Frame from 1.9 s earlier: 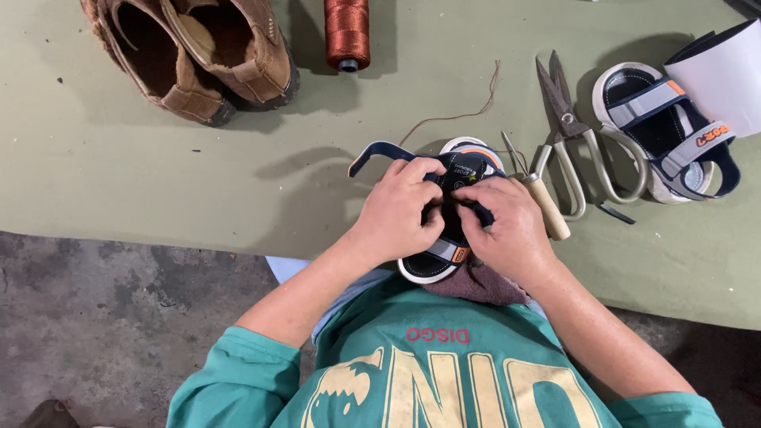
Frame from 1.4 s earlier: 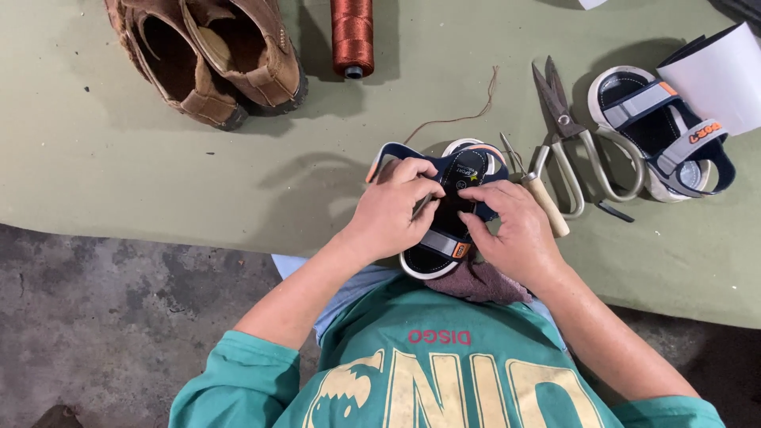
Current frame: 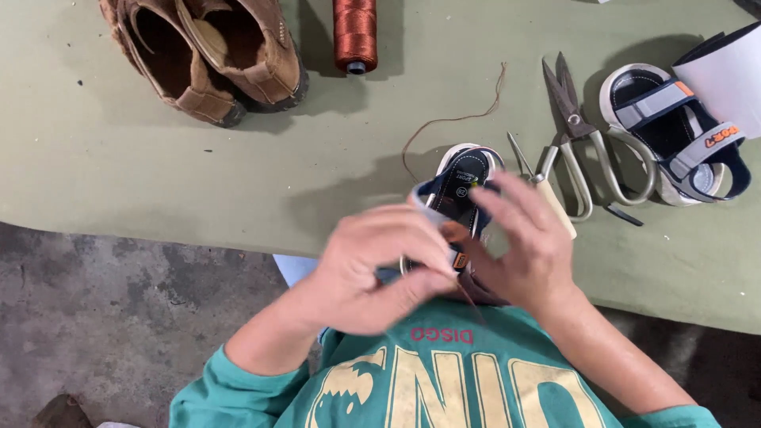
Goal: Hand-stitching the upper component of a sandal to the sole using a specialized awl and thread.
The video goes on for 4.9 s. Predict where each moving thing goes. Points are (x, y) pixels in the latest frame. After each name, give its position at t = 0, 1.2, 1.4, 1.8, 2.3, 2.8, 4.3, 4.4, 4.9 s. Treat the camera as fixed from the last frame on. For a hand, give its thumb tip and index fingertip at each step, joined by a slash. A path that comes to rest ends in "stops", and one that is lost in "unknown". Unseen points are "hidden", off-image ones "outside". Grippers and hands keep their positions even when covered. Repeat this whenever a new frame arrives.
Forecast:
navy and grey child's sandal: (457, 208) (457, 208) (469, 230) (472, 239) (517, 232) (447, 221) (460, 240) (461, 242) (458, 248)
length of brown thread: (446, 120) (450, 125) (455, 125) (433, 139) (455, 216) (386, 232) (507, 173) (504, 173) (452, 205)
left hand: (454, 282)/(454, 284) (425, 231)/(420, 215) (417, 226)/(431, 197) (426, 222)/(417, 220) (440, 203)/(440, 223) (342, 203)/(352, 214) (438, 219)/(438, 224) (441, 209)/(443, 220) (430, 177)/(437, 193)
right hand: (464, 233)/(471, 198) (536, 219)/(537, 219) (533, 272)/(528, 299) (520, 200)/(526, 202) (524, 236)/(508, 248) (455, 239)/(463, 223) (494, 194)/(494, 183) (491, 197)/(492, 182) (453, 239)/(463, 204)

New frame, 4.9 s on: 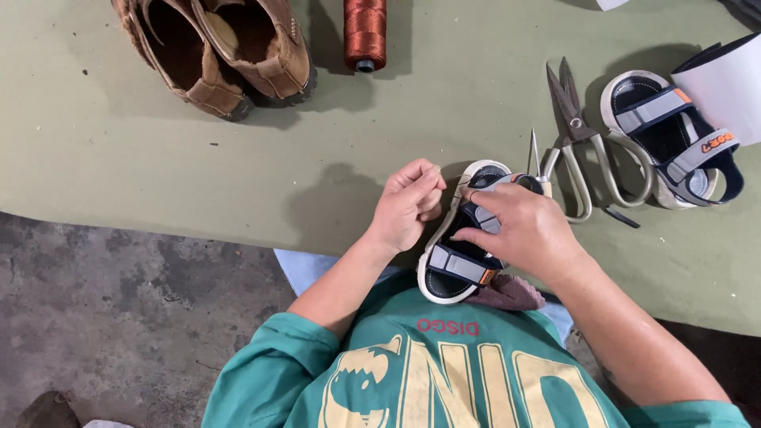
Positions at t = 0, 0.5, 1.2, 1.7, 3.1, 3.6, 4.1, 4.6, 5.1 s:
navy and grey child's sandal: (468, 232) (460, 230) (450, 230) (448, 230) (465, 224) (450, 202) (434, 207) (430, 203) (428, 192)
wooden-handled awl: (541, 178) (541, 178) (541, 178) (541, 178) (541, 178) (541, 178) (541, 178) (541, 178) (600, 192)
length of brown thread: (455, 197) (434, 200) (425, 204) (404, 208) (383, 170) (370, 158) (363, 165) stops
left hand: (434, 169)/(441, 185) (398, 172)/(404, 188) (411, 196)/(419, 211) (377, 189)/(381, 206) (448, 208)/(490, 195) (393, 166)/(408, 163) (377, 173)/(396, 173) (369, 176)/(372, 168) (379, 155)/(396, 141)
right hand: (455, 231)/(466, 196) (465, 223)/(458, 192) (422, 236)/(437, 199) (419, 239)/(434, 198) (550, 227)/(542, 228) (507, 279)/(504, 271) (483, 321)/(479, 307) (545, 226)/(558, 208) (574, 217)/(587, 182)

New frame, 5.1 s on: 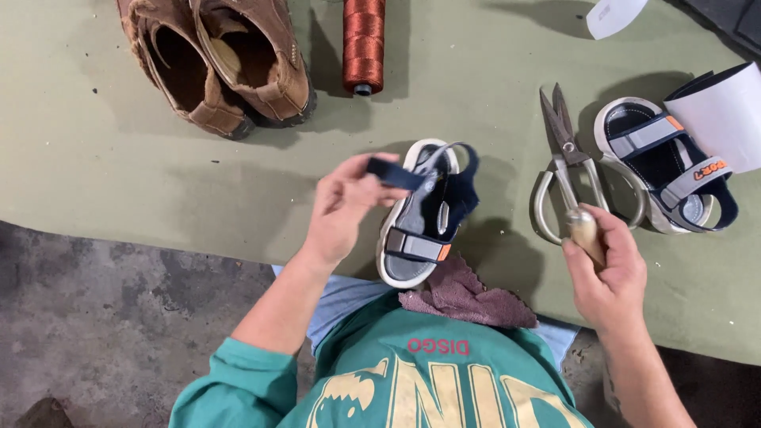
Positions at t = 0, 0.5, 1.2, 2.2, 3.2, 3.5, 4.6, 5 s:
navy and grey child's sandal: (421, 214) (408, 199) (434, 215) (444, 230) (443, 229) (443, 229) (449, 231) (444, 236)
wooden-handled awl: (580, 225) (405, 191) (478, 208) (480, 216) (480, 218) (476, 218) (489, 222) (481, 219)
length of brown thread: (359, 185) (359, 185) (359, 185) (370, 192) (370, 234) (370, 234) (307, 250) (332, 231)
left hand: (374, 178)/(391, 164) (427, 267)/(430, 247) (426, 226)/(414, 191) (392, 232)/(391, 229) (59, 343)/(52, 344) (262, 262)/(255, 252) (397, 228)/(395, 231) (259, 231)/(261, 218)
right hand: (568, 241)/(581, 207) (397, 221)/(421, 188) (462, 225)/(476, 218) (468, 230)/(484, 233) (467, 229)/(503, 245) (466, 228)/(500, 243) (475, 234)/(492, 233) (470, 234)/(488, 232)

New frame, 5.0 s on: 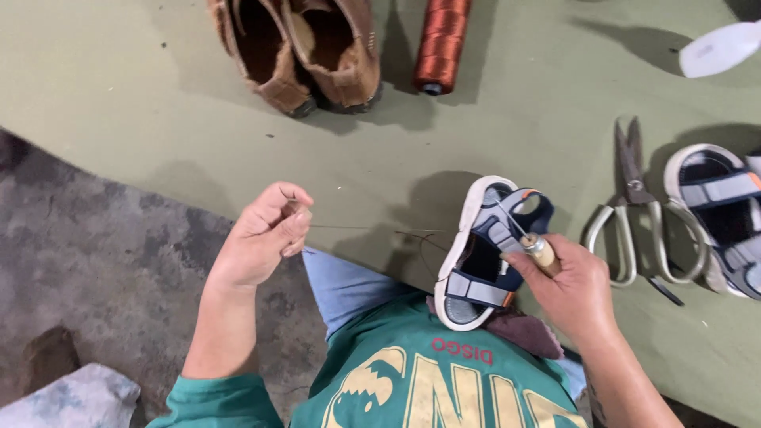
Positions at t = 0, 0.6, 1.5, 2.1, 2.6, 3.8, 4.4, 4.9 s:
navy and grey child's sandal: (484, 252) (540, 223) (497, 233) (499, 233) (497, 234) (490, 231) (491, 232) (487, 249)
wooden-handled awl: (534, 245) (616, 241) (545, 231) (549, 224) (482, 321) (564, 255) (477, 239) (668, 326)
length of brown thread: (380, 229) (371, 208) (363, 218) (363, 218) (363, 218) (363, 218) (364, 219) (355, 224)
left hand: (306, 215)/(310, 203) (259, 209)/(265, 199) (485, 232)/(471, 210) (471, 234)/(471, 218) (480, 240)/(463, 200) (447, 201)/(464, 190) (464, 206)/(487, 213) (463, 219)/(449, 220)
right hand: (512, 255)/(531, 257) (579, 240)/(602, 257) (523, 236)/(542, 234) (530, 237)/(544, 230) (476, 345)/(478, 297) (555, 277)/(569, 241) (488, 233)/(483, 230) (613, 344)/(610, 332)

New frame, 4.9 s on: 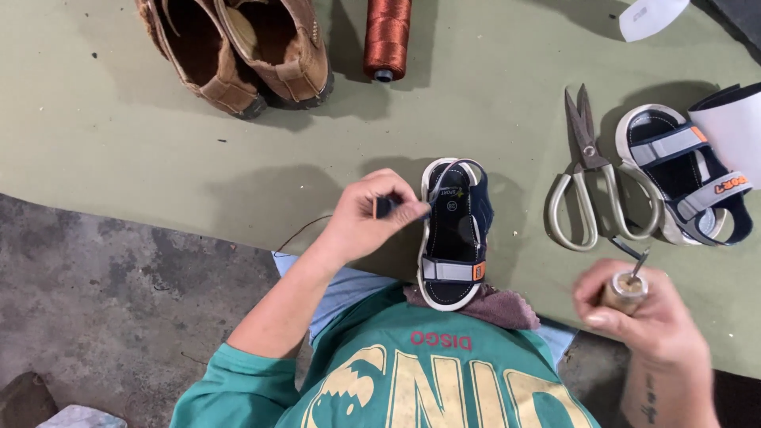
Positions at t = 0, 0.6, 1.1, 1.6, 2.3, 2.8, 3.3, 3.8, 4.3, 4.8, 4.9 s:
navy and grey child's sandal: (453, 234) (448, 229) (449, 228) (449, 224) (453, 226) (454, 222) (445, 216) (458, 227) (457, 236) (458, 233) (456, 229)
wooden-handled awl: (628, 285) (580, 237) (473, 245) (467, 238) (474, 238) (469, 255) (495, 261) (489, 237) (482, 242) (496, 246) (487, 248)
length of brown thread: (309, 226) (338, 219) stops
left hand: (426, 207)/(413, 210) (435, 184)/(431, 190) (411, 164)/(420, 176) (388, 195)/(378, 191) (425, 237)/(418, 217) (455, 219)/(451, 196) (406, 194)/(409, 187) (449, 273)/(433, 229) (415, 279)/(435, 253) (431, 282)/(436, 233) (445, 285)/(436, 228)
right hand: (580, 310)/(577, 299) (582, 267)/(591, 222) (496, 268)/(482, 240) (488, 265)/(478, 232) (502, 261)/(484, 230) (492, 276)/(480, 245) (512, 282)/(495, 246) (518, 259)/(499, 228) (506, 267)/(491, 234) (525, 266)/(503, 235) (515, 267)/(492, 233)

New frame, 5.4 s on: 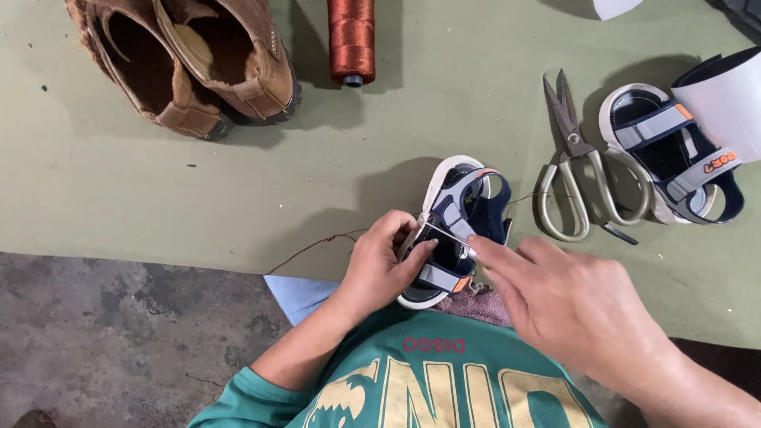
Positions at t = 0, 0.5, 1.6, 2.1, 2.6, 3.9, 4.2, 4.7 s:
wooden-handled awl: (468, 250) (469, 246) (464, 246) (468, 243) (465, 241) (457, 234) stops
left hand: (431, 244)/(411, 238) (422, 241)/(421, 227) (420, 236)/(417, 231) (421, 236)/(415, 229) (420, 235)/(416, 226) (415, 291)/(409, 230) (417, 292)/(410, 230) (417, 285)/(410, 238)
right hand: (496, 275)/(474, 242) (498, 273)/(481, 239) (491, 272)/(477, 240) (492, 271)/(478, 237) (494, 270)/(478, 236) (486, 255)/(470, 232) (484, 253)/(469, 229) (479, 251)/(464, 232)

